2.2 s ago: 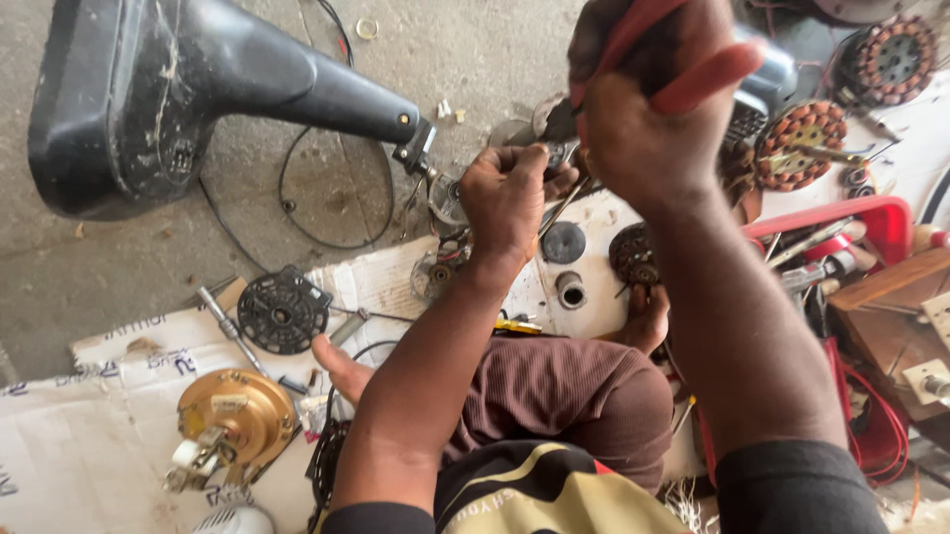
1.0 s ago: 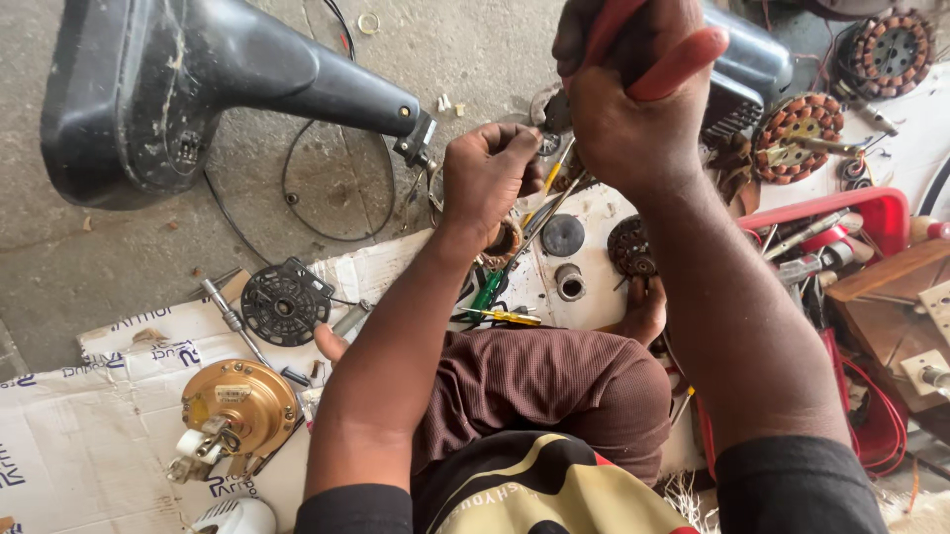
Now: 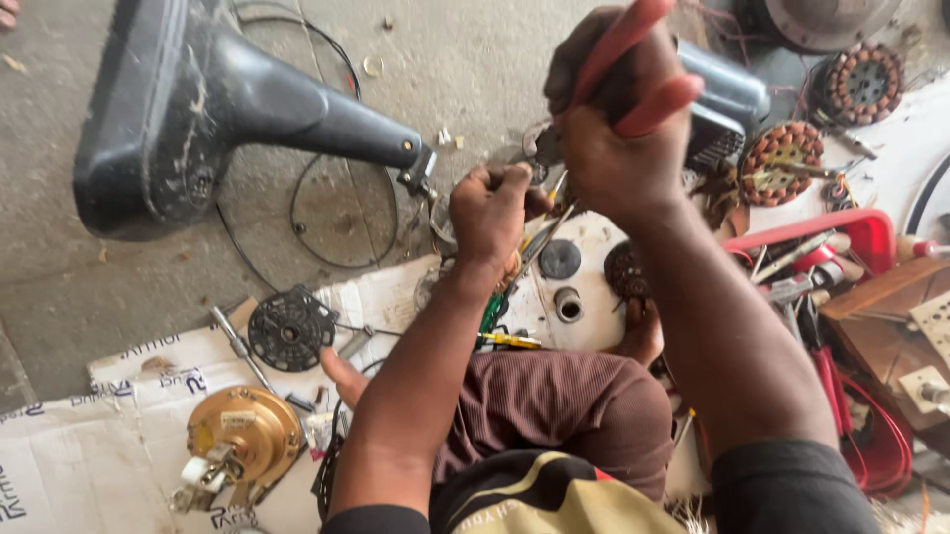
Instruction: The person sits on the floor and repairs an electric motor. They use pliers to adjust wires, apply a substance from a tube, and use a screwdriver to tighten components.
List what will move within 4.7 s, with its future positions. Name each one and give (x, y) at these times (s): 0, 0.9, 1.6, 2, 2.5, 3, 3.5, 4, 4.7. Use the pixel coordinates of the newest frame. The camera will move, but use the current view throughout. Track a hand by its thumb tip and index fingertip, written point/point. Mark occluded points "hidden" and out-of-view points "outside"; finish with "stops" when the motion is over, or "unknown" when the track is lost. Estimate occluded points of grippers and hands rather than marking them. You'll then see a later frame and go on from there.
red-handled pliers: (601, 92) (601, 77) (611, 75) (627, 68) (587, 82) (608, 88) (624, 69) (615, 83) (642, 100)
small metal bearing: (536, 172) (545, 158) (549, 156) (544, 154) (533, 163) (535, 162) (534, 144) (527, 153) (537, 161)
right hand: (596, 92)/(606, 62) (581, 80)/(584, 67) (580, 77)/(591, 47) (591, 75)/(593, 43) (564, 93)/(566, 83) (584, 75)/(595, 50) (588, 89)/(602, 51) (594, 98)/(603, 56) (634, 110)/(665, 45)

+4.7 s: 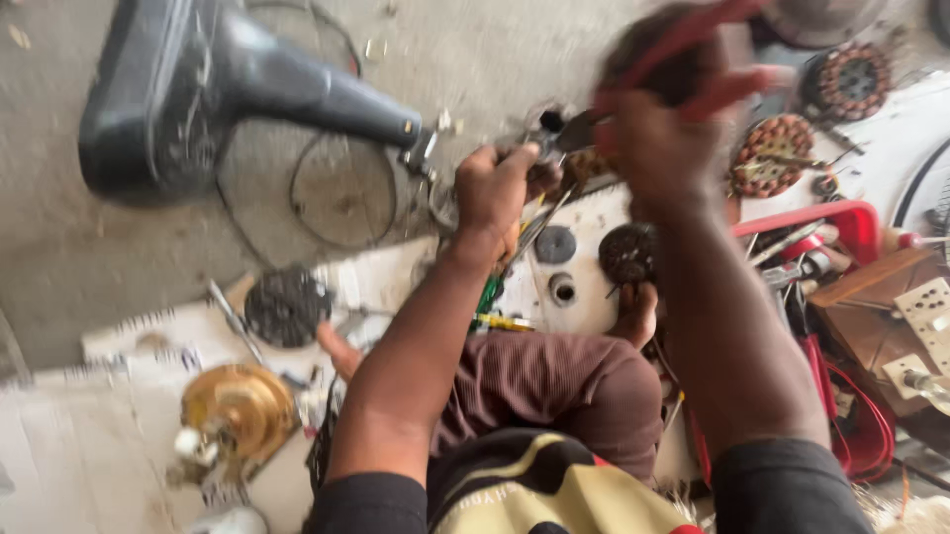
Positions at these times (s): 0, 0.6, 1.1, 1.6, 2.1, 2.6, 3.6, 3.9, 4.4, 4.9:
red-handled pliers: (646, 92) (594, 416) (551, 393) stops
small metal bearing: (542, 147) (420, 259) (434, 254) (435, 250) (437, 245) (444, 247) stops
left hand: (528, 134)/(528, 139) (418, 256)/(416, 255) (430, 254)/(427, 257) (436, 260)/(436, 265) (428, 247)/(414, 245) (424, 244)/(416, 233) (432, 243)/(430, 260) (432, 244)/(427, 243) (433, 247)/(418, 232) (433, 243)/(420, 240)
right hand: (641, 92)/(674, 28) (550, 371)/(550, 351) (469, 277)/(474, 272) (440, 270)/(441, 239) (443, 266)/(447, 242) (440, 256)/(448, 245) stops

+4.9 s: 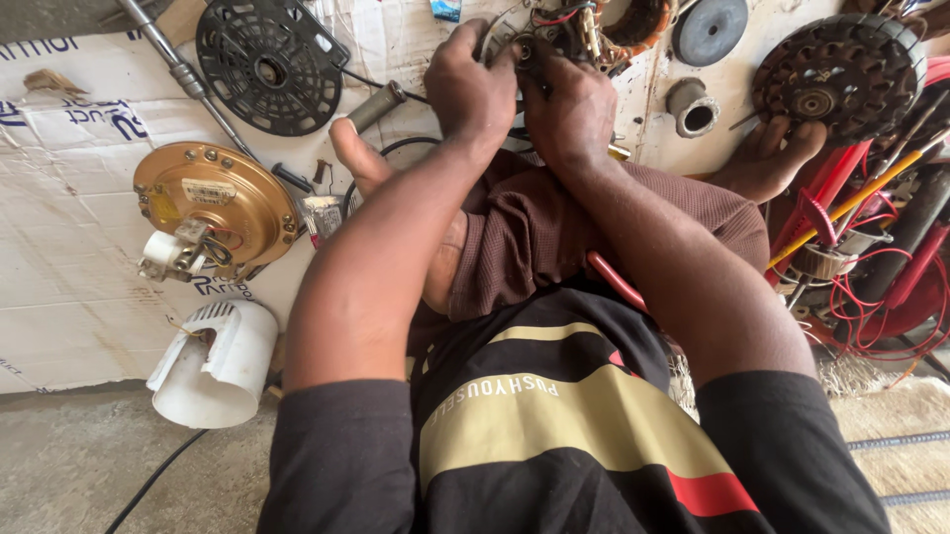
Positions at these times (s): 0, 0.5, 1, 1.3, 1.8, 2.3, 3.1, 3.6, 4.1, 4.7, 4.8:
yellow and blue glue packet: (445, 9) outside outside outside (621, 240) (630, 255) (643, 264) (627, 225) (596, 207) (626, 233) (619, 236)
left hand: (511, 40)/(489, 26) outside/(428, 8) (449, 1)/(424, 6) (411, 35)/(410, 39) (557, 268)/(564, 243) (578, 293)/(582, 264) (618, 315)/(620, 279) (607, 220)/(613, 204) (567, 192)/(583, 166) (609, 256)/(628, 228) (619, 268)/(637, 238)
right hand: (528, 75)/(537, 38) (561, 130)/(567, 100) (725, 207)/(728, 176) (730, 220)/(732, 189) (634, 303)/(610, 268) (626, 291)/(605, 268) (629, 288)/(613, 281) (633, 281)/(617, 262) (619, 284)/(600, 263) (654, 244)/(647, 228) (648, 243)/(642, 232)

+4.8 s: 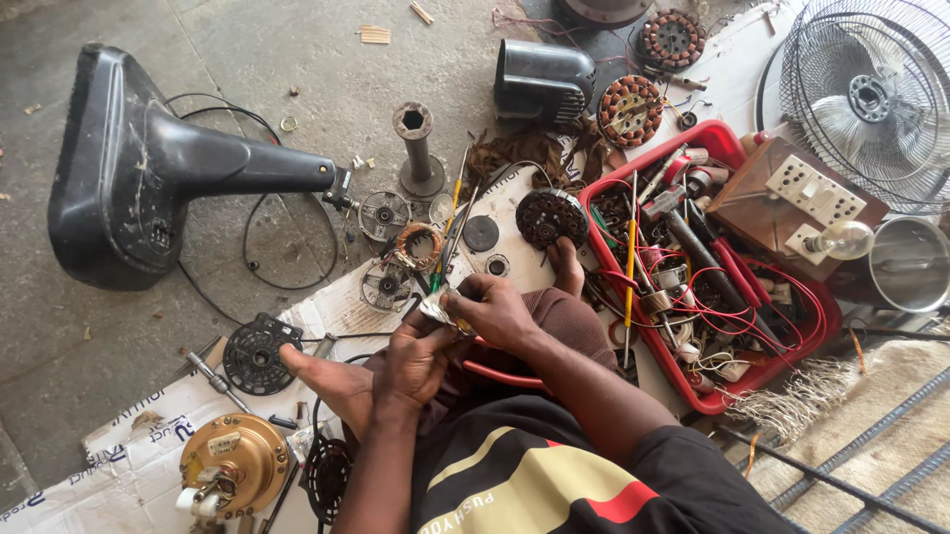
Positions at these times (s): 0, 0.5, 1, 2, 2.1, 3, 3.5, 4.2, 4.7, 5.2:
yellow and blue glue packet: (441, 310) (444, 300) (578, 243) hidden hidden hidden hidden hidden hidden hidden
small white glue tube: hidden hidden (415, 275) (429, 301) (428, 290) hidden hidden (443, 245) (439, 260) (440, 261)
left hand: (451, 326)/(449, 305) (437, 314)/(440, 297) (408, 304)/(400, 292) (418, 288)/(408, 276) (419, 276)/(411, 268) (413, 274)/(413, 276) (430, 251)/(421, 257) (436, 240)/(437, 238) (420, 244)/(416, 251) (426, 257)/(431, 261)
right hand: (448, 300)/(457, 304) (457, 301)/(456, 288) (592, 250)/(589, 243) (449, 309)/(432, 284) (435, 295)/(425, 283) (434, 286)/(423, 277) (435, 273)/(431, 272) (447, 254)/(440, 244) (443, 270)/(438, 257) (446, 269)/(441, 258)

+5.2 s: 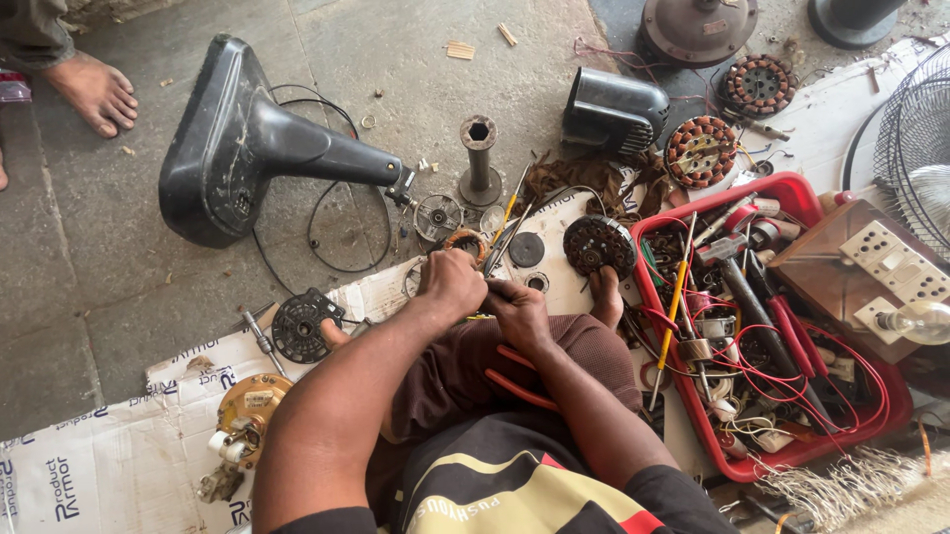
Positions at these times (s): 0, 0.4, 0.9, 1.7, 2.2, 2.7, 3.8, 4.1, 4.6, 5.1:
small white glue tube: (478, 286) (478, 287) (483, 280) (529, 299) (524, 279) (454, 234) (455, 243) (460, 238) (514, 237) (520, 240)
round silver motor end cover: (438, 218) (438, 218) (438, 218) (438, 218) (438, 218) (438, 218) (438, 218) (438, 218) (438, 218) (432, 240)
left hand: (466, 280)/(470, 284) (467, 275)/(469, 280) (472, 272)/(476, 272) (351, 337)/(355, 335) (414, 245)/(387, 249) (404, 277)/(401, 278) (379, 265)/(374, 267) (383, 262)/(379, 263) (415, 258)/(417, 258) (427, 258)/(425, 260)
right hand: (483, 295)/(480, 283) (481, 297)/(479, 284) (488, 289)/(486, 277) (528, 306)/(532, 296) (526, 282)/(527, 275) (457, 236)/(460, 229) (457, 245)/(458, 237) (464, 238)/(465, 233) (517, 236)/(519, 230) (525, 241)/(527, 236)

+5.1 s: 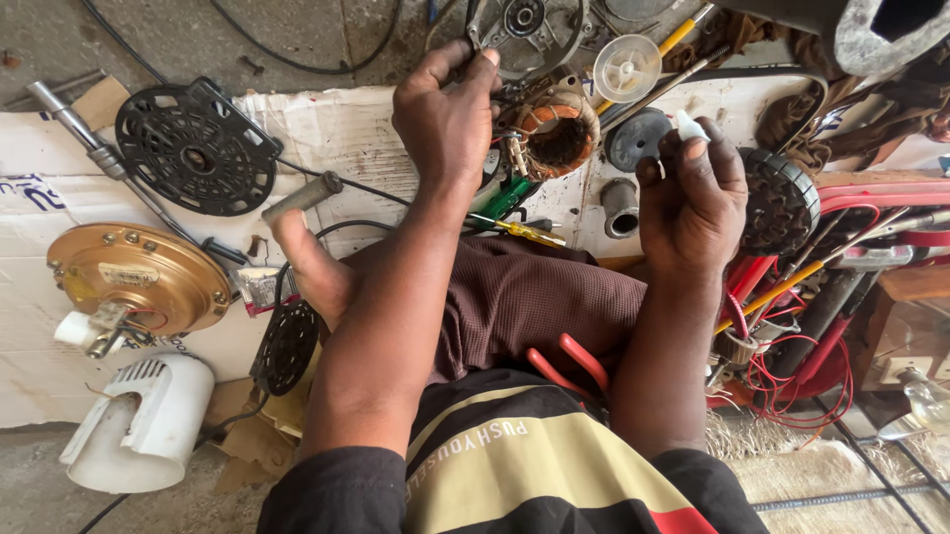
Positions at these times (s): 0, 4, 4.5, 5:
left hand: (492, 53)/(483, 45) (499, 54)/(492, 91) (497, 55)/(490, 96) (497, 56)/(494, 81)

